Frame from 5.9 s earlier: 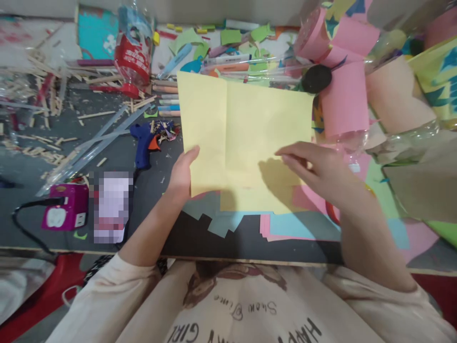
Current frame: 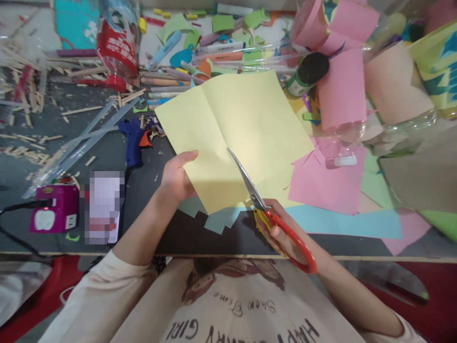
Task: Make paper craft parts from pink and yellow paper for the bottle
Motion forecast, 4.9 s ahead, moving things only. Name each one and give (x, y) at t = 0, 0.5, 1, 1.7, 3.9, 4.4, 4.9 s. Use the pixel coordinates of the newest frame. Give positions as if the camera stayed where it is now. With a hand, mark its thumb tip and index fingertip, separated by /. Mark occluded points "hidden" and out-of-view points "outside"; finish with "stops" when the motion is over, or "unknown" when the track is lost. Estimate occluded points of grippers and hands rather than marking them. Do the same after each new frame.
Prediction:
large yellow paper sheet: (257, 129) (261, 135) (265, 141) (269, 145) (281, 152) stops
narrow yellow paper rectangle: (200, 148) (203, 151) (206, 154) (210, 165) (224, 187) stops

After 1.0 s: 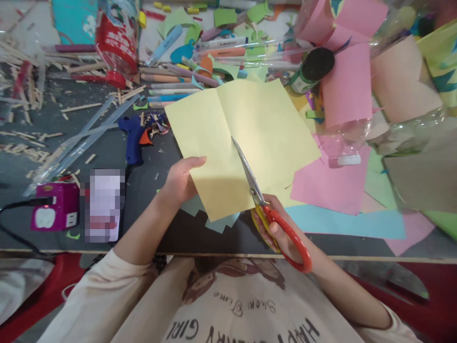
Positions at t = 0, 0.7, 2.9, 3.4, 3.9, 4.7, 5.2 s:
red and yellow handled scissors: (264, 206) (270, 211) (267, 207) (263, 205) (260, 202) (261, 197) (306, 190)
large yellow paper sheet: (267, 139) (271, 143) (283, 151) (284, 152) (284, 152) (278, 153) (274, 153)
narrow yellow paper rectangle: (207, 152) (211, 163) (225, 185) (225, 186) (226, 188) (204, 168) (193, 158)
left hand: (207, 157)/(219, 153) (196, 145)/(207, 138) (221, 159)/(213, 155) stops
right hand: (272, 226)/(252, 209) (273, 233)/(260, 218) (275, 221)/(249, 207) (267, 220)/(246, 203) (263, 219)/(245, 200) (262, 210)/(247, 197) (304, 200)/(304, 192)

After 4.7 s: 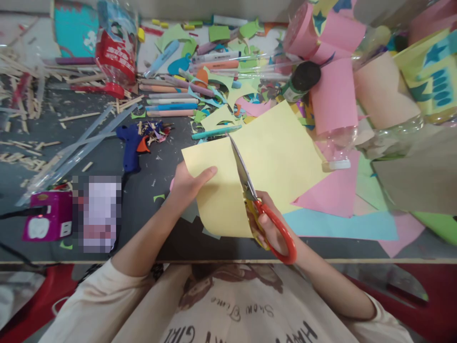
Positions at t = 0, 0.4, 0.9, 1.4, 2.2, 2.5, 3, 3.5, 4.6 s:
red and yellow handled scissors: (257, 202) (301, 194) (307, 205) (308, 175) (312, 177) stops
large yellow paper sheet: (273, 158) (270, 159) (279, 178) (286, 179) stops
narrow yellow paper rectangle: (201, 175) (190, 165) (200, 172) (211, 174) (230, 167) (231, 168) (233, 171) (234, 179) (234, 180)
right hand: (258, 215)/(244, 202) (299, 204)/(299, 196) (308, 220)/(306, 206) (315, 181)/(309, 169) (236, 167)/(244, 180) (247, 161)/(252, 155) (247, 163)/(252, 170) (246, 164)/(250, 171) (241, 167)/(243, 170)

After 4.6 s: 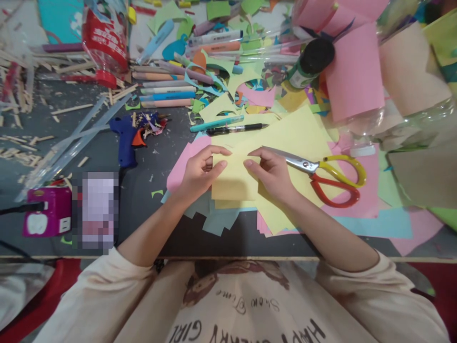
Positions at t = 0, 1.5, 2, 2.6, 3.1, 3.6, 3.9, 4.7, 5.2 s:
narrow yellow paper rectangle: (235, 174) (235, 175) (234, 177) (238, 155) (243, 145) (242, 145) (241, 146) (248, 137) (246, 140)
left hand: (227, 163)/(230, 158) (230, 162)/(233, 157) (231, 166)/(237, 163) (218, 153)/(203, 127) (221, 154)/(218, 151) (216, 153)/(217, 145) (218, 157)/(217, 138) (221, 158)/(216, 148) (219, 157)/(222, 143)
right hand: (242, 161)/(244, 164) (245, 159)/(246, 166) (241, 163)/(245, 171) (261, 147)/(265, 161) (266, 143)/(269, 158) (266, 143)/(268, 158) (265, 144)/(267, 158) (273, 137)/(273, 154) (272, 137)/(272, 154)

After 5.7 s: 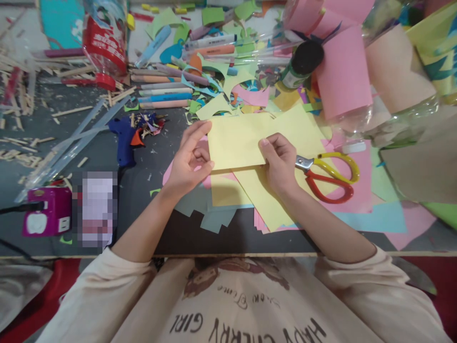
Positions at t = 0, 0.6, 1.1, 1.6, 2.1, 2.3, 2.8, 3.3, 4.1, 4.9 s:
narrow yellow paper rectangle: (239, 142) (237, 146) (244, 141) (235, 155) (227, 161) (232, 162) (234, 151) (231, 157) (232, 158) (231, 162)
left hand: (217, 167)/(211, 126) (216, 164)/(211, 126) (226, 167)/(224, 135) (209, 145)/(212, 139) (201, 140)/(205, 137) (208, 145)/(211, 140) (221, 159)/(221, 146) (226, 165)/(226, 145) (225, 164)/(227, 155) (228, 165)/(229, 163)
right hand: (261, 139)/(264, 154) (255, 146)/(265, 160) (255, 147)/(256, 152) (234, 177)/(237, 172) (245, 158)/(240, 152) (238, 163)/(235, 161) (239, 161)/(236, 139) (236, 163)/(232, 145) (238, 161)/(234, 150) (235, 165)/(231, 164)

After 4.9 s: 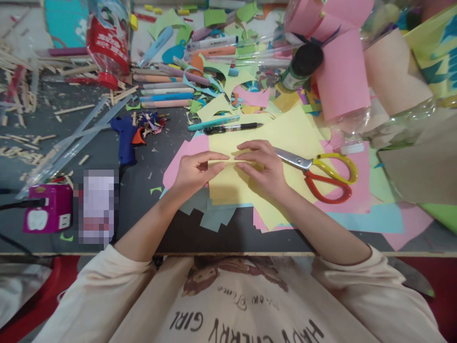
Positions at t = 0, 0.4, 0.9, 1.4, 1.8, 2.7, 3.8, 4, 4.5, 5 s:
narrow yellow paper rectangle: (231, 161) (231, 166) (230, 160) (234, 158) (228, 155) (230, 152) (226, 161) (231, 155) stops
left hand: (228, 164)/(229, 162) (232, 167)/(232, 169) (220, 159)/(219, 159) (219, 168)/(221, 166) (217, 157)/(216, 140) (214, 150)/(213, 150) unknown
right hand: (235, 164)/(231, 164) (233, 168)/(230, 169) (241, 158)/(239, 163) (269, 164)/(255, 147) (245, 157)/(252, 124) (248, 149)/(249, 141) (254, 153)/(243, 162) (257, 151)/(243, 153) (244, 156)/(240, 141) (237, 163)/(234, 145)

